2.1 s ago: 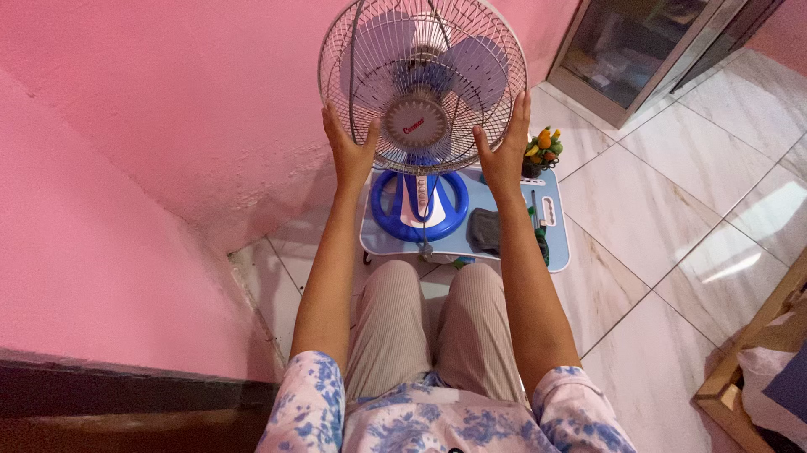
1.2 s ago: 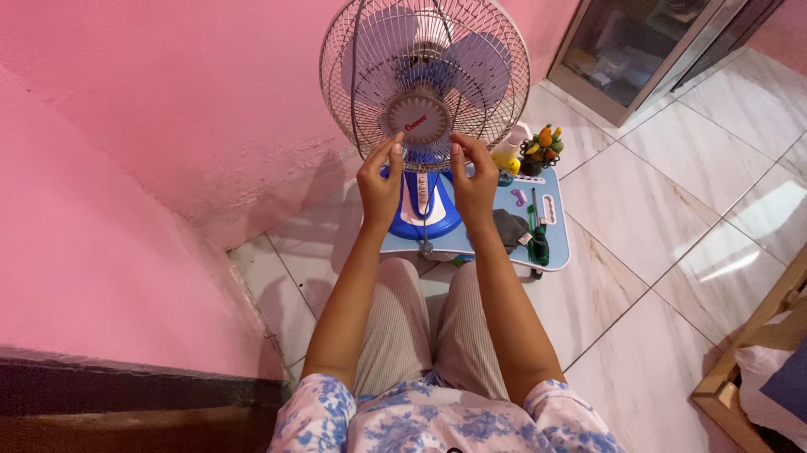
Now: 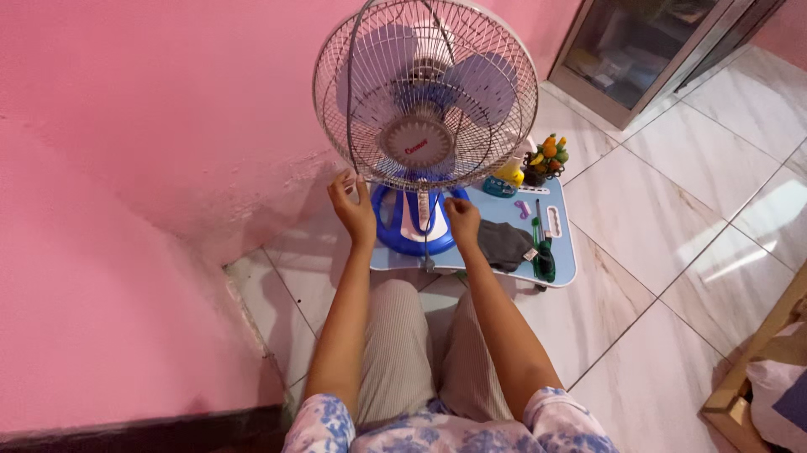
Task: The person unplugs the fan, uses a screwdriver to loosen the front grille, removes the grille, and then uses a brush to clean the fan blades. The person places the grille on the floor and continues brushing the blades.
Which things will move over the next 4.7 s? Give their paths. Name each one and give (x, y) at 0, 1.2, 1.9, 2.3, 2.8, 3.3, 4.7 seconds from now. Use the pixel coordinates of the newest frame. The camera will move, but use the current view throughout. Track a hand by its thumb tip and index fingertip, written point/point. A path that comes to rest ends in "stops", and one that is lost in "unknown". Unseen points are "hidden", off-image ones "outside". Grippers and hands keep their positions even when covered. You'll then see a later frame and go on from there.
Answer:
gray power cord with plug: (363, 13) outside outside (401, 25) (388, 85) (299, 137) (312, 221)
left hand: (360, 177)/(350, 170) (354, 139)/(350, 133) (354, 156)/(352, 145) (376, 183)/(390, 168) (390, 200)/(388, 196) (370, 211)/(366, 190) (275, 196)/(283, 191)
right hand: (446, 197)/(448, 197) (501, 170)/(498, 171) (536, 153)/(530, 150) (473, 161)/(468, 154) (398, 188)/(396, 173) (370, 193)/(370, 190) (332, 226)/(324, 217)

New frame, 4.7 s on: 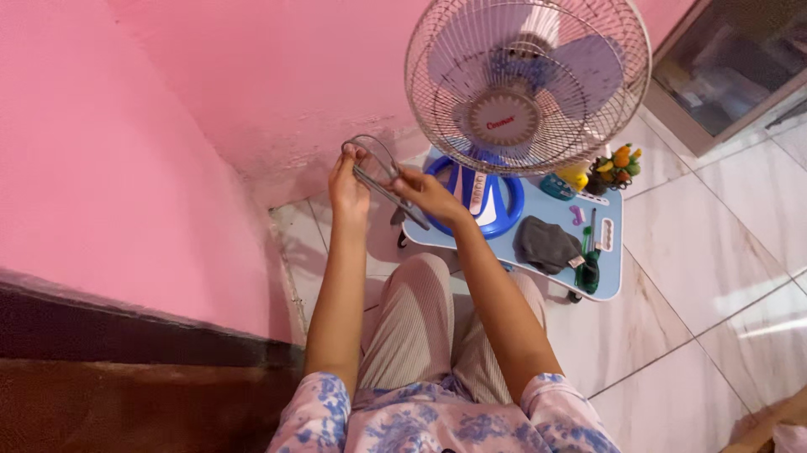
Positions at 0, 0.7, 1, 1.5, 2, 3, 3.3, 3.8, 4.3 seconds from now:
gray power cord with plug: (378, 176) (362, 171) (369, 169) (362, 171) (337, 174) (335, 234) (333, 237) (330, 233) (334, 217)
left hand: (347, 145)/(354, 143) (334, 142)/(347, 140) (324, 158)/(316, 160) (336, 185)/(331, 172) (319, 187)/(314, 182) (323, 229)/(327, 229) (326, 231)/(329, 234) (333, 224)/(337, 228) (326, 207)/(330, 210)
right hand: (396, 185)/(389, 175) (370, 187)/(366, 189) (376, 167)/(373, 173) (364, 168)/(360, 167) (341, 168)/(344, 170) (337, 212)/(336, 214) (332, 213)/(329, 212) (324, 218)/(322, 203) (328, 199)/(329, 194)

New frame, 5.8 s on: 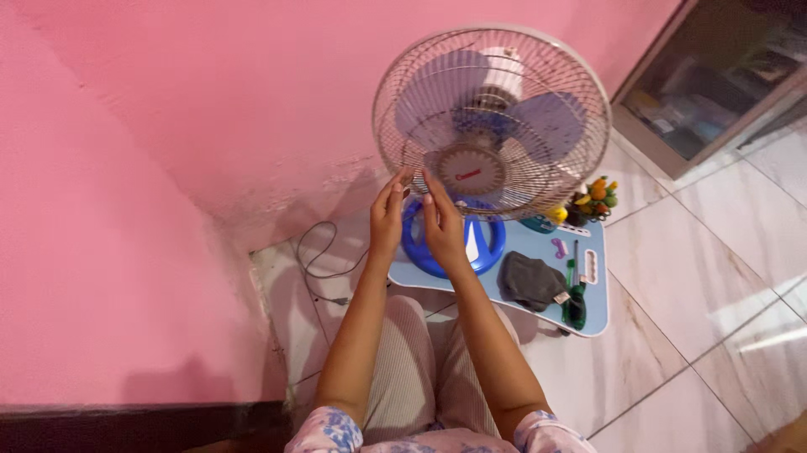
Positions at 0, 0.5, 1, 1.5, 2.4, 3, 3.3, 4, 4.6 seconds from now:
green and black screwdriver: (596, 285) (596, 285) (596, 285) (596, 285) (589, 275) (595, 277) (601, 277) (637, 255) (666, 233)
left hand: (396, 186)/(404, 169) (483, 196)/(491, 176) (564, 231)/(574, 217) (570, 261)/(576, 259) (582, 286)/(585, 292) (575, 290)/(577, 295) (580, 283)/(585, 285) (596, 281)/(597, 267) (607, 267)/(610, 241)
right hand: (426, 198)/(427, 174) (535, 203)/(543, 174) (626, 241)/(633, 220) (619, 277)/(616, 270) (569, 296)/(586, 291) (577, 295)/(589, 296) (579, 294)/(589, 296) (610, 287)/(617, 281) (626, 274)/(641, 259)

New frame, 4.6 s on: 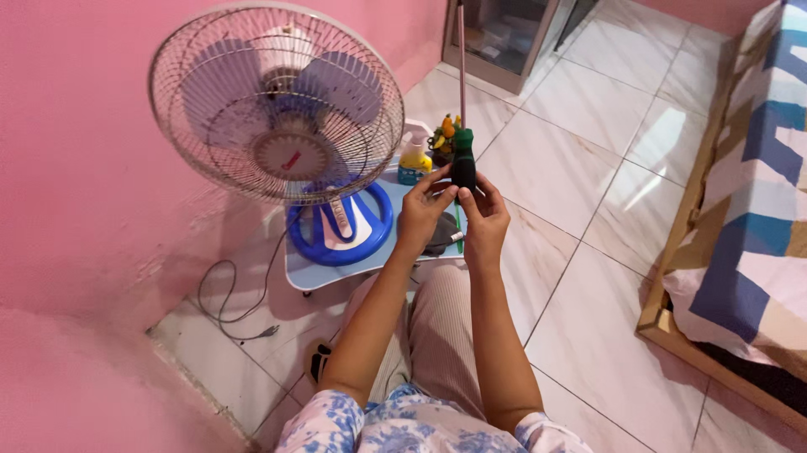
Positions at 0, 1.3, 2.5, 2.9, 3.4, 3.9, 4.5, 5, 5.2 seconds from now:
green and black screwdriver: (463, 141) (367, 148) (344, 146) (292, 129) (259, 113) stops
left hand: (455, 190)/(450, 167) (351, 206)/(340, 179) (297, 182)/(218, 179) (297, 182)/(216, 180) (300, 184)/(216, 180) stops
right hand: (465, 190)/(475, 172) (391, 195)/(406, 179) (371, 178)/(405, 156) (320, 152)/(340, 115) (271, 123)/(276, 91) (263, 127)/(286, 99) (267, 127)/(281, 90) (271, 137)/(257, 98) (267, 136)/(274, 92)

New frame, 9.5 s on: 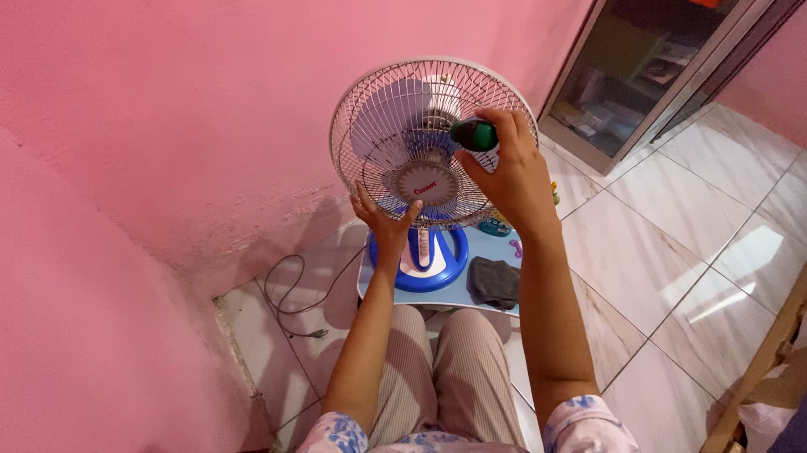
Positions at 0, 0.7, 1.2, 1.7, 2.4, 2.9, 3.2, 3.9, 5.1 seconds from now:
green and black screwdriver: (462, 132) (463, 132) (468, 135) (490, 141) (574, 182) (584, 225) (588, 242) (581, 258) (530, 233)
right hand: (458, 155)/(478, 114) (460, 154)/(480, 109) (465, 150)/(485, 119) (489, 163)/(517, 128) (573, 223)/(626, 209) (586, 257)/(639, 251) (592, 273)/(637, 266) (587, 284)/(621, 277) (533, 257)/(561, 255)

